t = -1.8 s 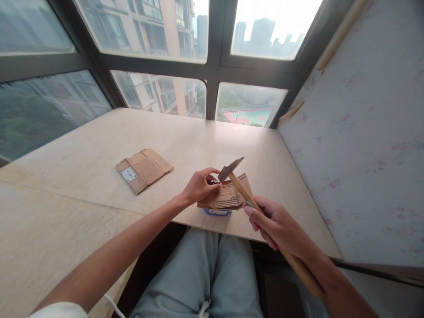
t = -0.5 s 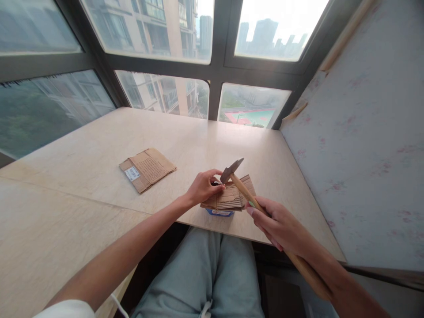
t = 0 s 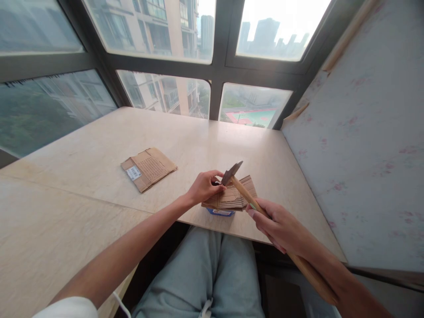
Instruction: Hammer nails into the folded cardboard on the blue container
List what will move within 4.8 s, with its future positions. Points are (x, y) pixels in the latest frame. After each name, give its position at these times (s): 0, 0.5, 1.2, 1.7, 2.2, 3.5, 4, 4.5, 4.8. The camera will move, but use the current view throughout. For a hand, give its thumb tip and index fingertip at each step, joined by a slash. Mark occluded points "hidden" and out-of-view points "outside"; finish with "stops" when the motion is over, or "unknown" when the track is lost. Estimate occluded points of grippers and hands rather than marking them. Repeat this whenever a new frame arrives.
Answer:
wooden-handled hammer: (258, 210) (260, 210) (256, 206) (256, 208) (289, 222) (277, 248) (268, 229) (231, 193) (234, 191)
folded corrugated cardboard strip: (230, 195) (229, 197) (229, 196) (229, 196) (229, 195) (268, 173) (288, 173) stops
blue perforated container: (221, 212) (221, 212) (221, 212) (221, 212) (221, 212) (257, 186) (273, 184) stops
bunch of metal nails: (219, 184) (219, 184) (220, 183) (219, 185) (218, 185) (259, 166) (275, 166) stops
left hand: (226, 188)/(227, 180) (226, 187)/(223, 186) (227, 188)/(225, 184) (222, 190)/(223, 177) (191, 204)/(186, 198) (254, 191)/(253, 178) (243, 191)/(242, 183) (194, 204)/(194, 201) (198, 207)/(201, 204)
right hand: (247, 209)/(251, 219) (248, 209)/(251, 218) (244, 206)/(249, 217) (244, 208)/(245, 216) (274, 221)/(275, 225) (272, 253)/(263, 256) (270, 234)/(262, 229) (227, 198)/(230, 200) (228, 194)/(232, 193)

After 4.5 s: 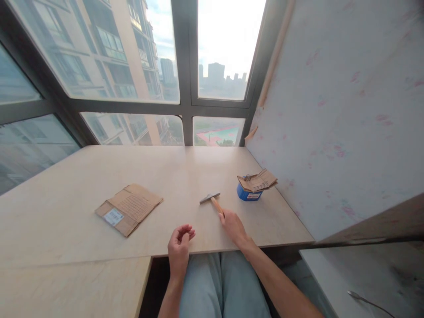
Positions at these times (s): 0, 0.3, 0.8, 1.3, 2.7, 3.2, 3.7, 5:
wooden-handled hammer: (219, 210) (222, 207) (234, 202) (243, 198) (255, 207) stops
left hand: (189, 231)/(188, 227) (193, 232)/(194, 228) (195, 233)/(198, 229) (196, 233)/(198, 229) (231, 300)/(235, 298) unknown
right hand: (217, 215)/(220, 216) (218, 211)/(221, 210) (230, 204)/(232, 202) (237, 199)/(239, 196) (218, 268)/(218, 284) (218, 269)/(218, 284) (219, 271)/(220, 286) (292, 185)/(289, 187)

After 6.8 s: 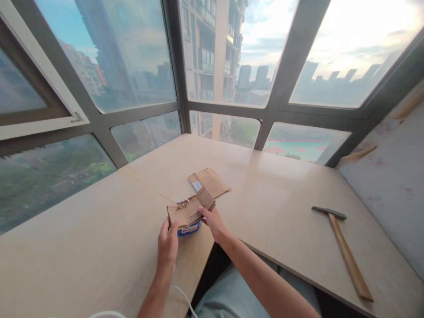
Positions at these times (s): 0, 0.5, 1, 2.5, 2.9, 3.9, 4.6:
folded corrugated cardboard strip: (191, 210) (177, 212) (180, 215) (180, 211) (183, 208) (185, 207) (181, 210)
blue perforated container: (189, 229) (177, 227) (177, 227) (177, 227) (177, 227) (184, 226) (187, 226)
bunch of metal nails: (182, 205) (170, 207) (167, 206) (176, 198) stops
left hand: (178, 218)/(178, 212) (160, 222)/(158, 217) (170, 216)/(163, 204) (171, 211)/(164, 205) (167, 210)/(166, 207) (170, 213)/(162, 204) (168, 214)/(164, 206)
right hand: (199, 206)/(198, 202) (201, 189)/(204, 182) (168, 212)/(164, 214) (166, 197)/(168, 194) (172, 190)/(173, 188) (196, 209)/(193, 206) (199, 200)/(201, 196)

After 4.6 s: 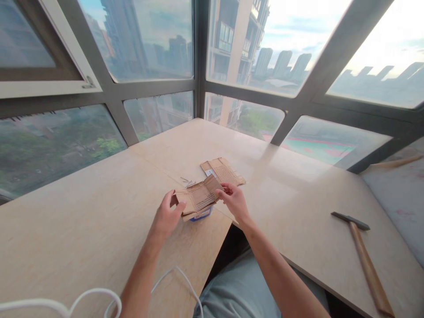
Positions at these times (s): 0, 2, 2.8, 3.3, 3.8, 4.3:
folded corrugated cardboard strip: (197, 198) (177, 192) (169, 198) (186, 192) (212, 183) (378, 240)
blue perforated container: (201, 215) (309, 222) (319, 232) stops
left hand: (184, 200)/(178, 191) (202, 208)/(194, 200) (158, 202)/(142, 204) unknown
right hand: (217, 189)/(218, 186) (331, 228)/(324, 228) (282, 277)/(271, 278) (287, 279)/(275, 279) (293, 280)/(278, 280) outside/(381, 245)

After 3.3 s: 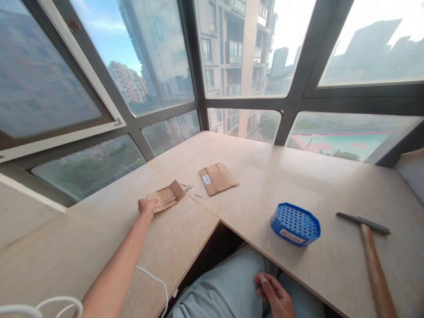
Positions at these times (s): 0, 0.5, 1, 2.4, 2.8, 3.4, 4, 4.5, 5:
folded corrugated cardboard strip: (172, 191) (182, 182) (319, 226) (301, 226) (303, 219) (305, 211) stops
right hand: (263, 275)/(257, 277) (265, 275)/(258, 278) (377, 257)/(352, 239) (331, 236)/(318, 231) (331, 228)/(319, 224) (330, 219)/(328, 219) (328, 218)/(331, 218) (324, 220)/(323, 224) (333, 221)/(329, 228)

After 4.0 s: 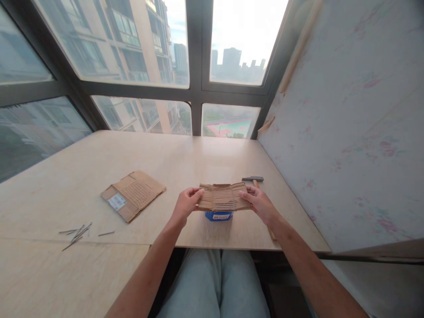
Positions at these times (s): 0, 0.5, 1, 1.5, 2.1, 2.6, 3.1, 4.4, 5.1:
left hand: (208, 190)/(204, 193) (206, 195)/(201, 193) (202, 190)/(198, 193) (190, 197)/(185, 198) (220, 216)/(219, 209) (220, 216)/(218, 210) (222, 218)/(221, 199) (216, 220)/(218, 199) (219, 215)/(217, 198)
right hand: (238, 193)/(240, 190) (237, 195)/(237, 197) (241, 193)/(241, 199) (245, 196)/(244, 199) (225, 208)/(223, 206) (222, 214)/(225, 209) (222, 207)/(220, 194) (222, 217)/(216, 191) (222, 216)/(217, 192)

